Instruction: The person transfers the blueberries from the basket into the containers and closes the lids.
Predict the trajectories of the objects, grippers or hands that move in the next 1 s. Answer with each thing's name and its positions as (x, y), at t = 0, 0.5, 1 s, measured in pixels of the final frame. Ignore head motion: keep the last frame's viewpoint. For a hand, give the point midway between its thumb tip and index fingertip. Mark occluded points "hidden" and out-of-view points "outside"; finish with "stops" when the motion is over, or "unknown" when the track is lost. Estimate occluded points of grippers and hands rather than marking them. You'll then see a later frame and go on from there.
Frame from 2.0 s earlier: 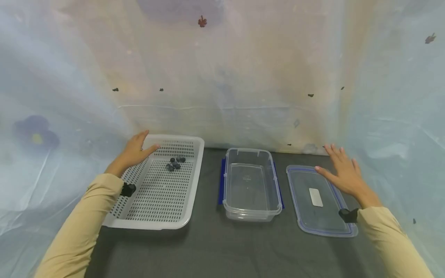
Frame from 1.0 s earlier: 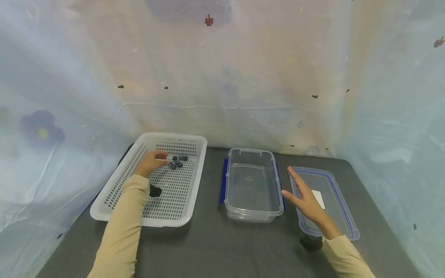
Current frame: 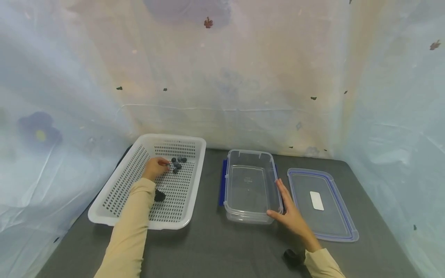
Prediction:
blueberry: (170, 164) (170, 152) (184, 146)
left hand: (165, 165) (165, 152) (180, 147)

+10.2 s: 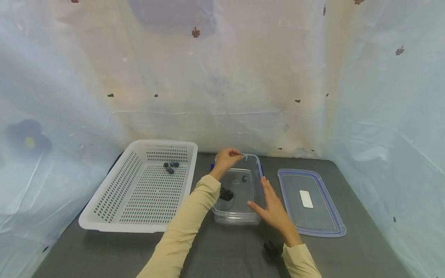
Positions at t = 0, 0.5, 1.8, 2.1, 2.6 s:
blueberry: (243, 155) (240, 168) (236, 178) stops
left hand: (239, 156) (238, 170) (236, 170) (239, 162) (231, 153)

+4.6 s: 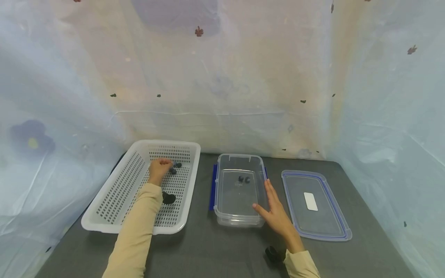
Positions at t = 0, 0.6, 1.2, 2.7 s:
blueberry: (174, 171) (176, 172) (175, 166) (206, 144)
left hand: (167, 164) (171, 172) (171, 169) (204, 146)

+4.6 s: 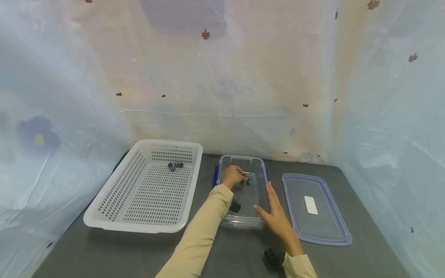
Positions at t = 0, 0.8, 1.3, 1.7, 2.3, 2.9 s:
left hand: (243, 178) (242, 185) (244, 179) (247, 168) (238, 147) (208, 133)

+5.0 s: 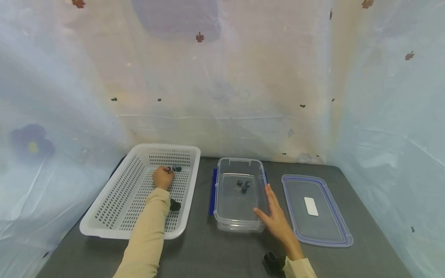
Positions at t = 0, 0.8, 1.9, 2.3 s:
blueberry: (170, 170) (170, 160) (180, 147) (192, 145)
left hand: (166, 174) (167, 161) (177, 148) (189, 146)

